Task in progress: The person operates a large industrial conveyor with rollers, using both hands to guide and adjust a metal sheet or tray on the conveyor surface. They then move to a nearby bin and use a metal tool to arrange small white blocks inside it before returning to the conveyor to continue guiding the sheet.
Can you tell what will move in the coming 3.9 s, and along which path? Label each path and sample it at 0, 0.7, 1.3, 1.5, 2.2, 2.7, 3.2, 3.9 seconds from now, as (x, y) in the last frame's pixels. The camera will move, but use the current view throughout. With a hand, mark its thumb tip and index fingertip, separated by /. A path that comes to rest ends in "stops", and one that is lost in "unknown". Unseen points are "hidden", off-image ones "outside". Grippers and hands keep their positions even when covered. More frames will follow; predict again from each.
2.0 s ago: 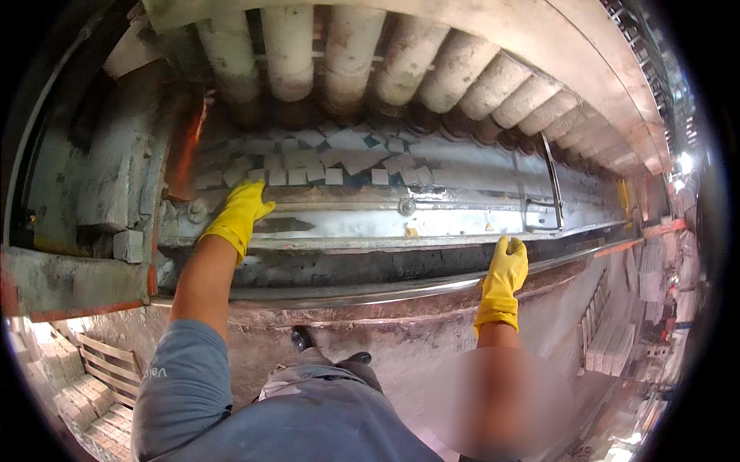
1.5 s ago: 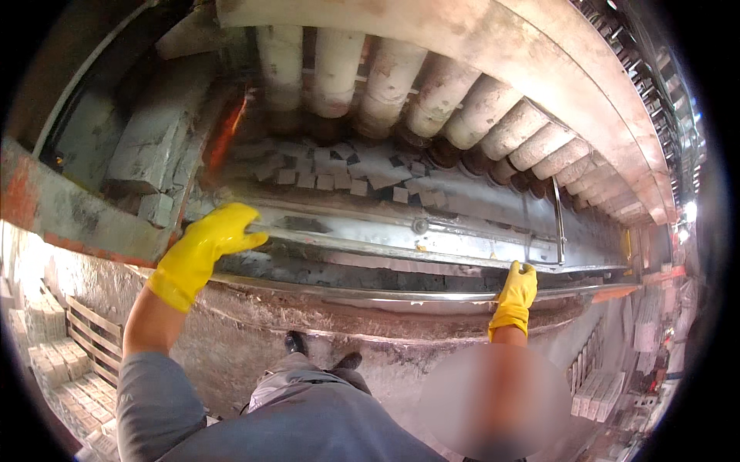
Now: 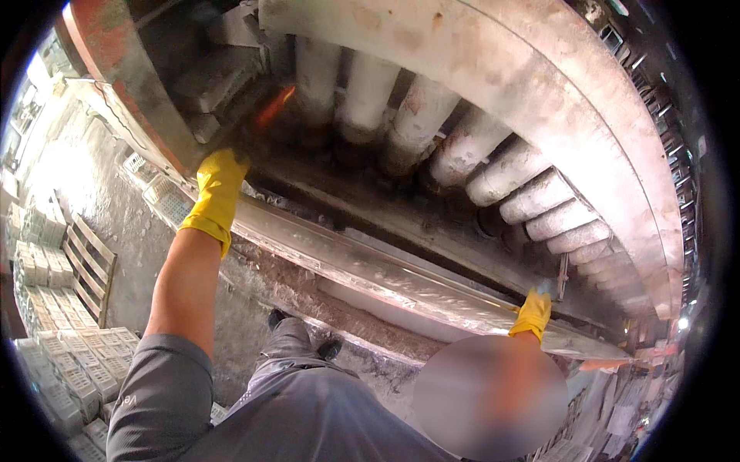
long metal tray: (410, 229) (435, 232) (430, 242) (429, 242) (423, 255) (421, 260) (422, 260) (422, 253)
left hand: (244, 157)/(232, 158) (240, 151)/(224, 152) (236, 160)/(223, 165) (237, 161)/(224, 164) (239, 170)/(224, 171) (239, 176)/(226, 175) (240, 176)/(227, 176) (243, 169)/(227, 168)
right hand: (531, 284)/(534, 294) (533, 281)/(536, 292) (531, 292)/(532, 302) (531, 294)/(532, 304) (533, 303)/(531, 312) (532, 310)/(534, 317) (532, 311)/(534, 318) (534, 302)/(534, 311)

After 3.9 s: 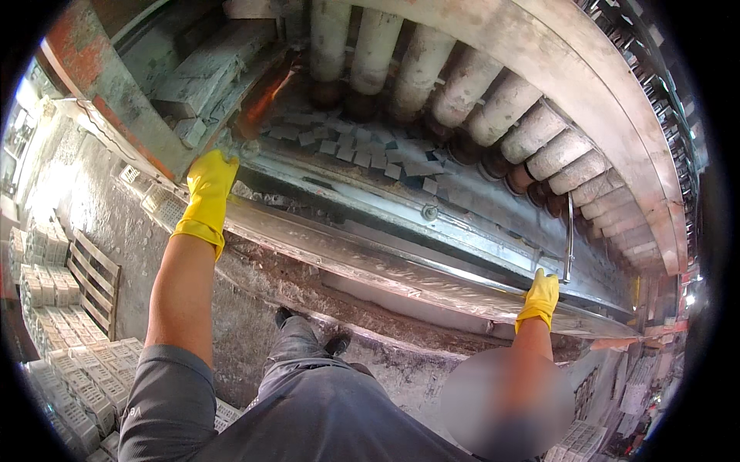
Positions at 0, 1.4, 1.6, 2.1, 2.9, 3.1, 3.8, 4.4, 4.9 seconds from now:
long metal tray: (421, 222) (417, 204) (417, 203) (418, 201) (419, 206) (420, 208) (420, 212) stops
right hand: (542, 268)/(543, 278) (542, 254)/(542, 265) (542, 253)/(541, 264) (543, 251)/(547, 260) (542, 254)/(545, 264) (542, 256)/(546, 266) (542, 259)/(546, 268) stops

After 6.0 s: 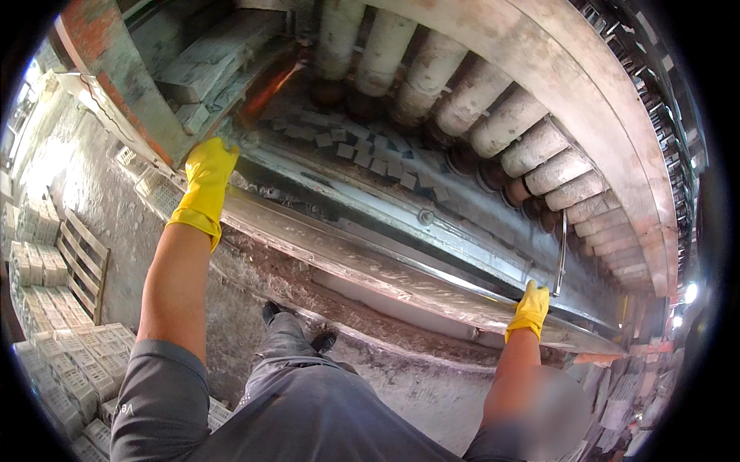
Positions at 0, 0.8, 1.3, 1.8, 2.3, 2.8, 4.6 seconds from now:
long metal tray: (419, 225) (406, 215) (393, 201) (386, 194) (388, 203) (397, 216) (419, 242)
left hand: (236, 147)/(220, 149) (238, 140)/(224, 141) (239, 132)/(228, 140) (239, 130)/(230, 135) (240, 133)/(230, 138) (242, 143)/(228, 146) (337, 160)/(332, 147)
right hand: (535, 281)/(533, 290) (534, 271)/(537, 280) (511, 255)/(514, 265) (511, 254)/(513, 264) (510, 259)/(508, 266) (511, 261)/(512, 272) (496, 286)/(505, 296)

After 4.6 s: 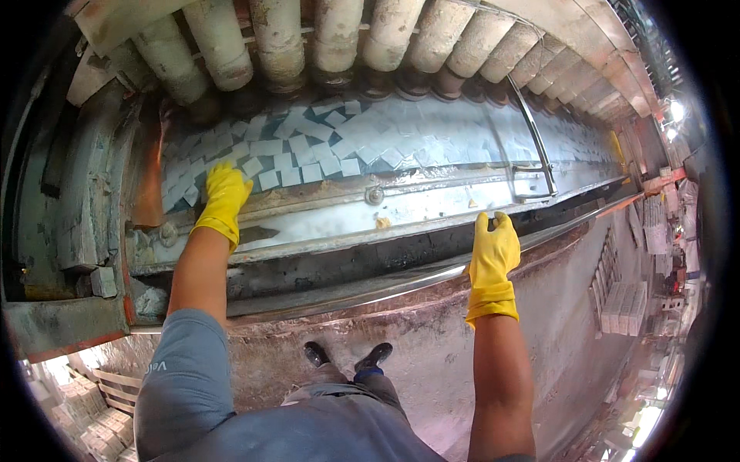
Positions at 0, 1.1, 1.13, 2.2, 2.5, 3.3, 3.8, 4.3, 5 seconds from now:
long metal tray: (377, 214) (376, 213) (375, 213) (365, 188) (349, 174) (353, 185) (367, 198) (371, 207) (380, 219)
left hand: (251, 182)/(239, 172) (239, 191)/(212, 177) (239, 193)/(210, 180) (190, 210)/(180, 204) (172, 237)/(167, 238) (186, 238)/(175, 239) (202, 207)/(188, 187) (233, 219)/(219, 185) (217, 190)/(208, 167)
right hand: (484, 213)/(500, 215) (483, 211)/(499, 213) (482, 211)/(498, 212) (473, 173)/(490, 178) (468, 159)/(484, 164) (474, 168)/(486, 170) (444, 196)/(463, 196) (452, 209)/(469, 210) (459, 230)/(475, 229)

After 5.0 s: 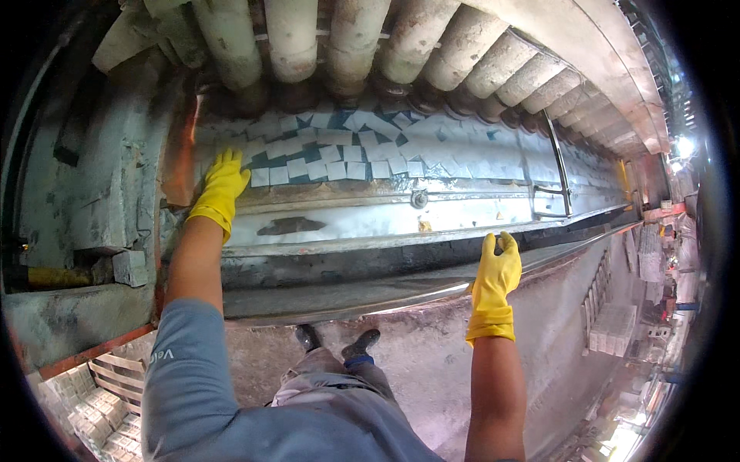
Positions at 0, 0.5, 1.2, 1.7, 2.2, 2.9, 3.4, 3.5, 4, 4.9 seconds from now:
long metal tray: (416, 217) (416, 217) (415, 216) (413, 220) (411, 212) (363, 199) (366, 213) (375, 213) (401, 234) (418, 239)
left hand: (246, 173)/(238, 149) (252, 195)/(245, 164) (251, 223)/(243, 195) (194, 256)/(183, 259) (169, 233)/(158, 238) (155, 228)/(146, 233) (157, 239)/(147, 242) (159, 241)/(148, 244) (170, 247)/(158, 253) (179, 250)/(165, 257)
right hand: (492, 234)/(504, 235) (491, 233)/(504, 234) (487, 226)/(500, 226) (524, 212)/(533, 215) (523, 203)/(525, 208) (531, 202)/(528, 198) (538, 204)/(543, 208) (539, 206)/(544, 210) (537, 217)/(543, 218) (537, 219)/(539, 223)

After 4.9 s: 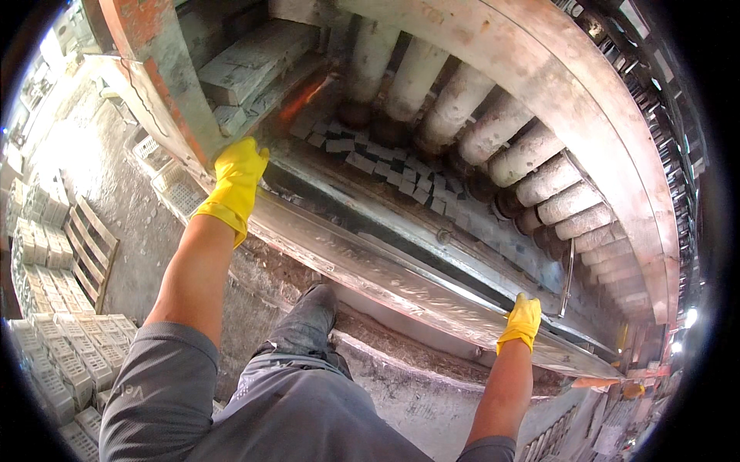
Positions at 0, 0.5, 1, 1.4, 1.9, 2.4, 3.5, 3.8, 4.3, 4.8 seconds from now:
long metal tray: (430, 243) (434, 247) (435, 249) (435, 248) (435, 243) (434, 236) (431, 221) (431, 217) (432, 214) (433, 223)
left hand: (267, 150)/(251, 149) (268, 155)/(253, 151) (268, 156)/(253, 153) (269, 156)/(254, 151) (268, 152)/(253, 149) (266, 146)/(252, 143) (262, 136)/(248, 134) (261, 131)/(248, 131) (261, 131)/(248, 129) (264, 135)/(249, 135)
right hand: (523, 293)/(524, 302) (520, 298)/(521, 305) (517, 298)/(520, 306) (519, 298)/(518, 307) (520, 293)/(519, 303) (516, 290)/(523, 296) (526, 275)/(528, 287) stops

